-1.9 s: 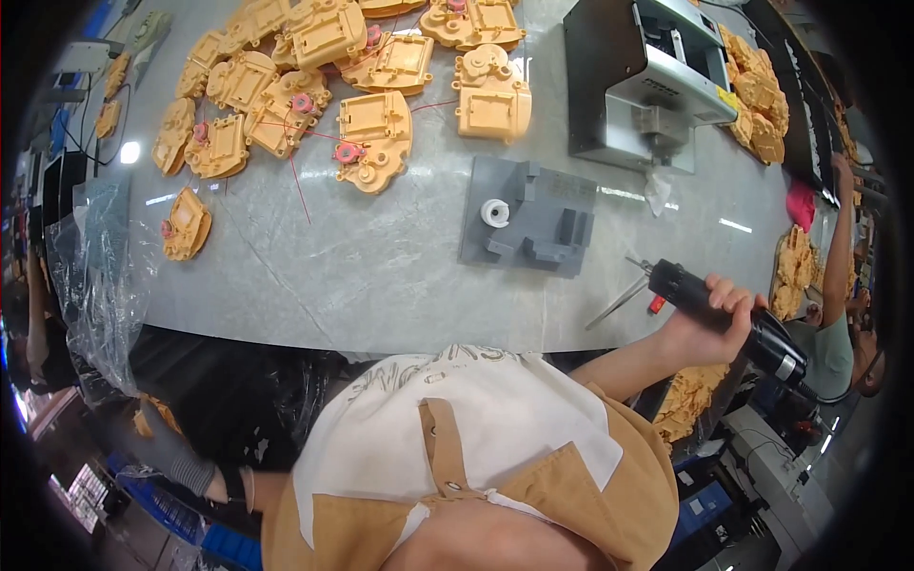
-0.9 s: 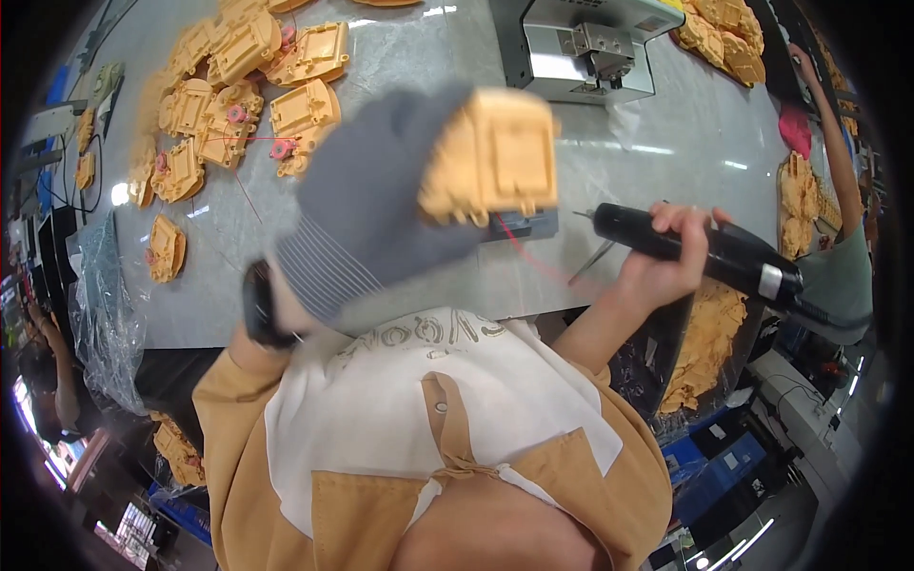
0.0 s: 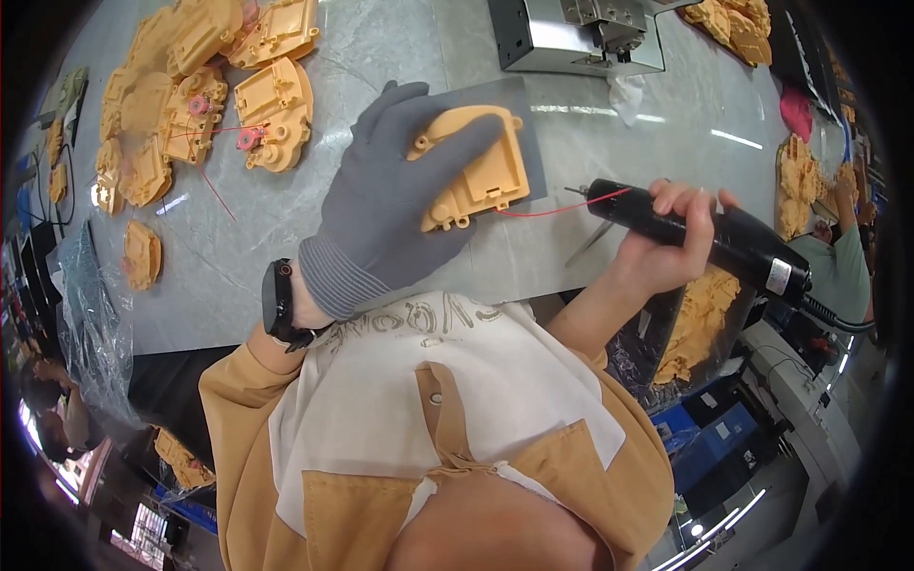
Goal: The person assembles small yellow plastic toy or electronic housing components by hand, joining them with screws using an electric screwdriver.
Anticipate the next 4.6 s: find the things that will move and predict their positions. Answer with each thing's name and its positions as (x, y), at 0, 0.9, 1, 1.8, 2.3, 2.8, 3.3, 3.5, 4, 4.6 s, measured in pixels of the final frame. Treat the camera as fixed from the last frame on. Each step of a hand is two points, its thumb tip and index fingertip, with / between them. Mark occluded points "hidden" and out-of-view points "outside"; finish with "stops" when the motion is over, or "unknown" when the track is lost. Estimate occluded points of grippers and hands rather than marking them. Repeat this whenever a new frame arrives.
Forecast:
black electric screwdriver: (700, 231) (695, 220) (696, 223) (797, 164) (803, 125) (789, 126) (775, 176) (754, 211) (631, 213) (648, 218)
yellow plastic housing: (464, 164) (429, 119) (428, 114) (451, 144) (447, 142) (442, 142) (432, 146) (424, 146) stops
gray assembly fixture: (478, 154) (444, 119) (444, 115) (464, 138) stops
left hand: (458, 208)/(492, 126) (443, 163)/(443, 70) (440, 158)/(444, 64) (442, 195)/(457, 102) (442, 200)/(407, 97) (441, 198)/(406, 107) (434, 201)/(390, 113) (426, 201)/(382, 115) (422, 199)/(375, 110) (426, 199)/(385, 112)
right hand: (700, 205)/(725, 187) (696, 192)/(726, 171) (693, 192)/(724, 171) (781, 96)/(812, 95) (776, 46)/(816, 59) (738, 58)/(776, 49) (745, 107)/(779, 117) (739, 144)/(756, 142) (612, 179)/(647, 147) (629, 188)/(662, 155)

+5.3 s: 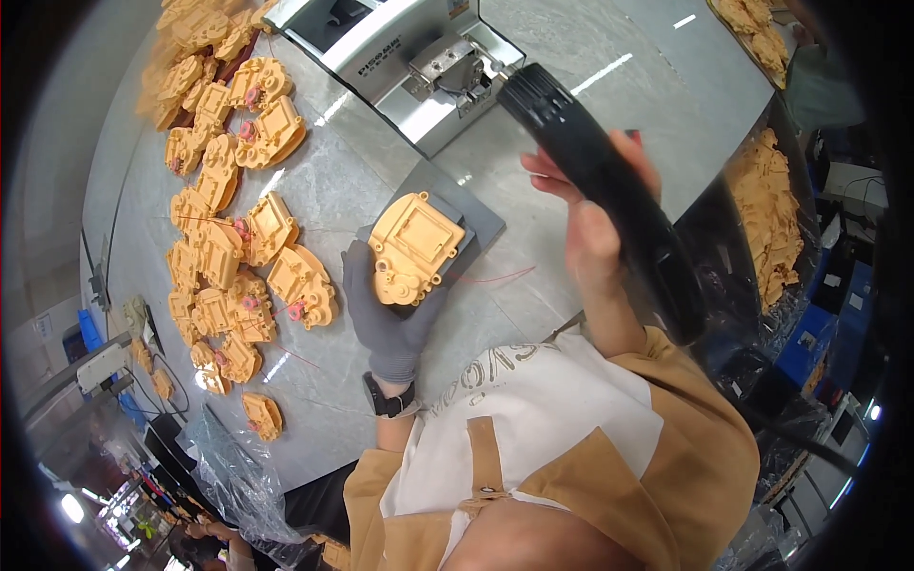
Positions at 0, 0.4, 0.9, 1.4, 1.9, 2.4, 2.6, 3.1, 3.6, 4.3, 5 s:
black electric screwdriver: (611, 188) (684, 147) outside (629, 127) outside outside (563, 241) outside outside (466, 323) (401, 303)
right hand: (589, 213)/(620, 123) (649, 139)/(673, 63) outside (825, 236)/outside outside outside (566, 255)/(531, 94) outside outside (459, 321)/(382, 184) (402, 288)/(328, 226)

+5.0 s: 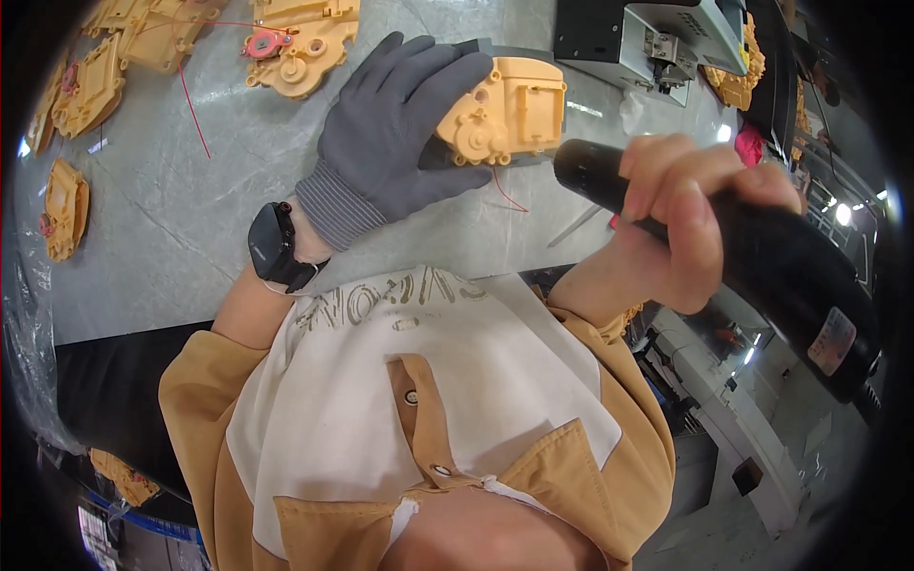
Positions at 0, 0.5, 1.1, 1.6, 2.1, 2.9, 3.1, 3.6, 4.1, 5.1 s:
black electric screwdriver: (721, 240) (799, 230) (740, 292) (689, 271) (722, 280) (754, 224) (732, 210) (729, 267) (738, 278) (739, 276)
left hand: (473, 163)/(485, 61) (470, 172)/(476, 72) (469, 168)/(479, 64) (474, 170)/(483, 64) (481, 168)/(491, 65) (477, 168)/(480, 65) (508, 216)/(509, 137) (511, 219)/(500, 201) (481, 193)/(478, 187) (484, 202)/(480, 180)
right hand: (696, 214)/(766, 154) (808, 207)/(840, 199) (725, 311)/(815, 269) (628, 259)/(721, 205) (720, 289)/(785, 254) (802, 248)/(836, 212) (802, 252)/(831, 198) (805, 338)/(843, 282) (803, 353)/(856, 290) (798, 337)/(845, 275)

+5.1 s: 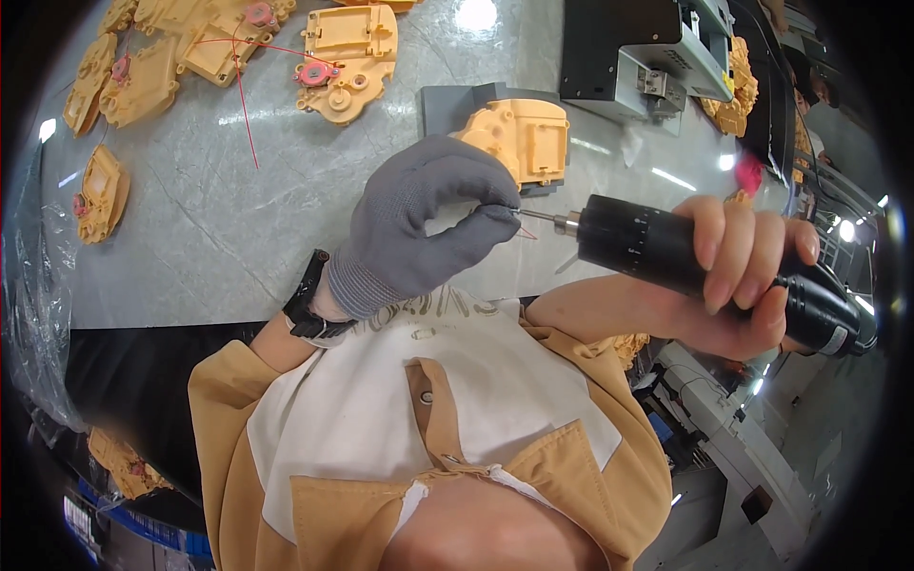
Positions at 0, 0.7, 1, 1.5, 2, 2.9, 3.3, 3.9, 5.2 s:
black electric screwdriver: (718, 267) (725, 255) (721, 260) (726, 253) (713, 165) (727, 118) (747, 316) (705, 266) (689, 257)
yellow plastic housing: (511, 143) (511, 143) (511, 143) (511, 143) (510, 145) (522, 142) (565, 96) hidden hidden
yellow plastic housing: (101, 194) (101, 194) (101, 194) (101, 194) (101, 194) (101, 194) (101, 194) (108, 190) (502, 112)
left hand: (501, 218)/(499, 198) (493, 216)/(512, 190) (489, 213)/(512, 188) (498, 207)/(498, 141) (480, 189)/(479, 105) (519, 193)/(501, 90) (556, 113)/outside (115, 204)/(91, 167) (498, 78)/(465, 39)
right hand: (779, 313)/(815, 251) (792, 310)/(833, 253) (781, 318)/(817, 261) (783, 309)/(821, 252) (700, 132)/(767, 92) (642, 68)/(692, 39) (782, 323)/(794, 307) (731, 257)/(744, 234) (707, 248)/(719, 224)

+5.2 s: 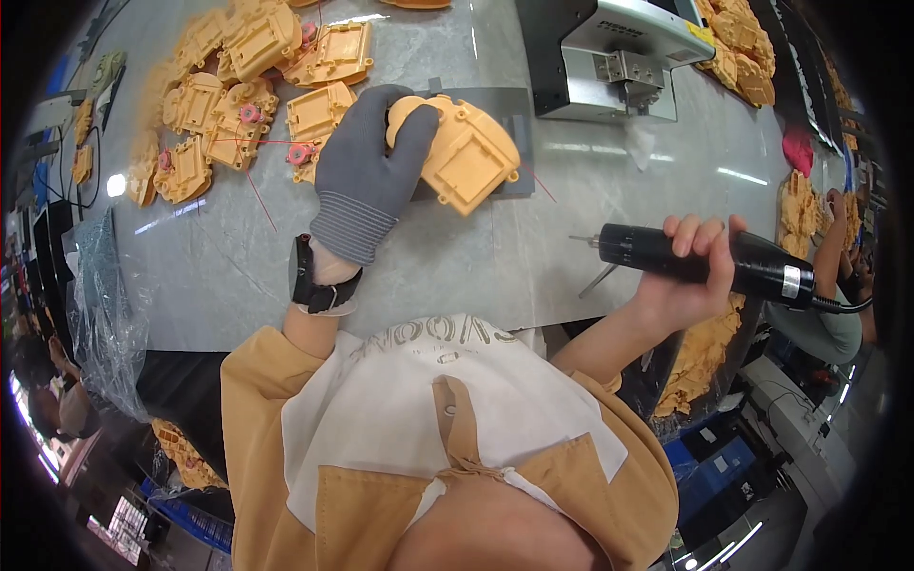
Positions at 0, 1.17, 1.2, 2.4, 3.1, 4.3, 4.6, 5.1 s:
black electric screwdriver: (707, 260) (705, 252) (708, 254) (657, 234) (674, 231) (541, 241) (508, 210) (512, 191)
yellow plastic housing: (454, 148) (489, 139) (489, 139) (475, 156) (464, 156) stops
gray assembly fixture: (478, 141) (478, 141) (478, 141) (487, 159) stops
left hand: (434, 119)/(407, 90) (489, 210)/(487, 100) (494, 211)/(493, 96) (467, 203)/(443, 118) (467, 200)/(436, 120) (479, 202)/(446, 115) stops
right hand: (725, 244)/(739, 211) (720, 230)/(733, 197) (724, 229)/(737, 196) (624, 187)/(706, 135) (664, 184)/(709, 150) (528, 246)/(605, 136) (488, 207)/(526, 106) (446, 184)/(486, 105)

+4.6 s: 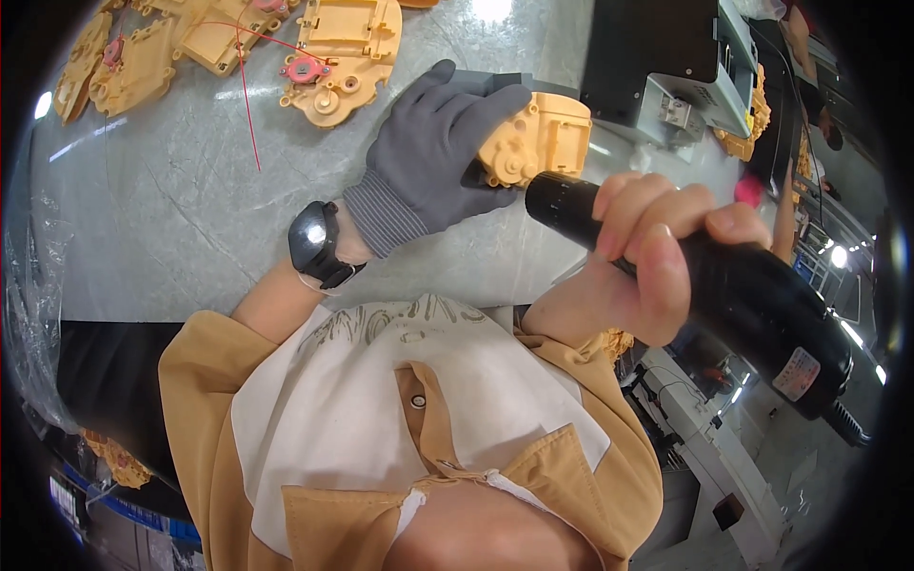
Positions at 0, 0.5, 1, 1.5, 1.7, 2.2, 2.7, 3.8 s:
black electric screwdriver: (693, 271) (703, 260) (765, 241) (733, 283) (744, 246) (747, 177) (729, 112) (755, 138)
right hand: (666, 255)/(740, 209) (626, 213)/(701, 175) (777, 221)/(800, 239) (743, 274)/(803, 246) (728, 217)/(812, 200) (715, 124)/(772, 115) (671, 66)/(728, 41) (725, 134)/(735, 112)

